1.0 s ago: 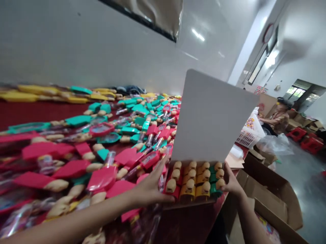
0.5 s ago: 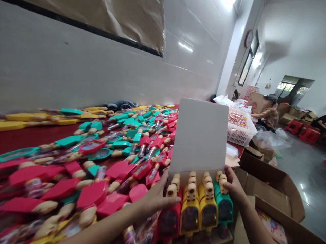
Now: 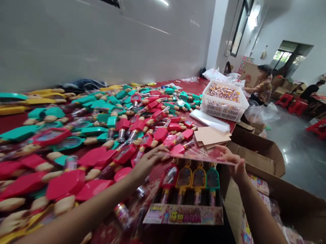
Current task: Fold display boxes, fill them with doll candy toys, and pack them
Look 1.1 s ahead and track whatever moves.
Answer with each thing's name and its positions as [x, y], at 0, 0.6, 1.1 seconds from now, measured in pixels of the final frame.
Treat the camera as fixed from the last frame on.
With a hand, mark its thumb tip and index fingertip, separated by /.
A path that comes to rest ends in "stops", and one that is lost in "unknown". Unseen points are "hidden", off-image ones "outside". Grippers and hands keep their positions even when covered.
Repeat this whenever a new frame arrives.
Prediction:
left hand: [168, 153]/[169, 154] [171, 185]/[169, 169] [162, 221]/[173, 185]
right hand: [238, 164]/[216, 163] [213, 191]/[213, 174] [209, 228]/[213, 184]

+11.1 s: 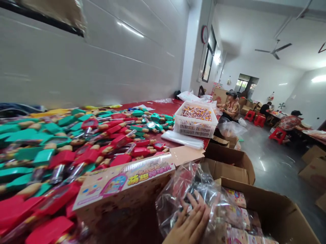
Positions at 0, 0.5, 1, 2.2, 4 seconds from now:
clear plastic bag: [190, 200] [195, 215] [196, 226] [145, 103] [133, 180]
left hand: [195, 227]/[208, 215] [186, 218]/[185, 208] [169, 216]/[171, 229] [31, 67]/[36, 77] [60, 233]/[70, 233]
right hand: [186, 207]/[185, 192] [185, 219]/[184, 202] outside [189, 91]/[185, 88] [177, 174]/[175, 178]

